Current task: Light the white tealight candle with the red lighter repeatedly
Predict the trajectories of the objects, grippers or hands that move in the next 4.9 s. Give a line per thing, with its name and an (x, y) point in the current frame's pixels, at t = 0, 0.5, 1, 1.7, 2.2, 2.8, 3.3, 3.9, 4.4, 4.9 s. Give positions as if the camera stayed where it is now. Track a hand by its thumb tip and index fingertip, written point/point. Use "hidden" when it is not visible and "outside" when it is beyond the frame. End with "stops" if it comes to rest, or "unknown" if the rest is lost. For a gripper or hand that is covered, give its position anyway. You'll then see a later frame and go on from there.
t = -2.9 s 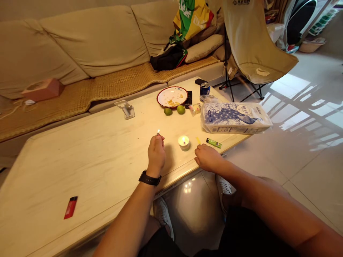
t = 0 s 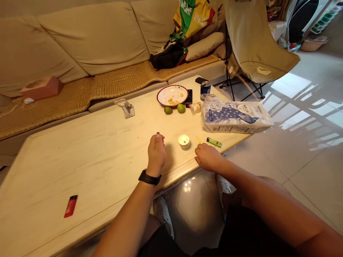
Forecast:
red lighter: (159, 135) (157, 140) (156, 140) (155, 140) (155, 140) (157, 135) (158, 136) (176, 144) (179, 143) (179, 143)
left hand: (158, 134)/(164, 140) (150, 132)/(158, 139) (149, 132)/(157, 139) (149, 133)/(158, 139) (149, 133)/(157, 139) (156, 136)/(161, 143) (158, 136)/(162, 143) (179, 144)/(176, 147) (180, 145)/(179, 148) (182, 144)/(178, 147)

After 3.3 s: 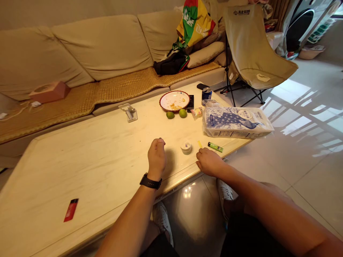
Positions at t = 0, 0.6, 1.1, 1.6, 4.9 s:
red lighter: (160, 140) (177, 148) (181, 147) (181, 147) hidden
left hand: (160, 140)/(164, 147) (181, 148)/(178, 152) (182, 149)/(181, 152) (184, 149)/(180, 151) unknown

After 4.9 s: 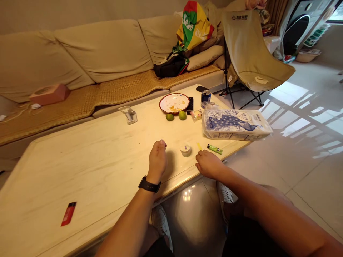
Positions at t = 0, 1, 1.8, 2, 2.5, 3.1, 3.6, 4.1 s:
red lighter: hidden (179, 150) (165, 143) (164, 142) (162, 142) (158, 141) (159, 141) hidden

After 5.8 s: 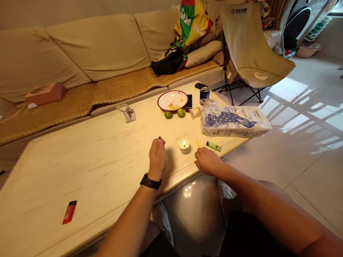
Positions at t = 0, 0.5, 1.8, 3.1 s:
red lighter: (168, 144) (157, 139) stops

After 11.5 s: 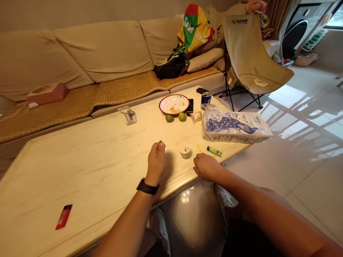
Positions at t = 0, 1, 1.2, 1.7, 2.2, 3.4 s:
red lighter: hidden (179, 152) (180, 152) (165, 148) (158, 145) hidden

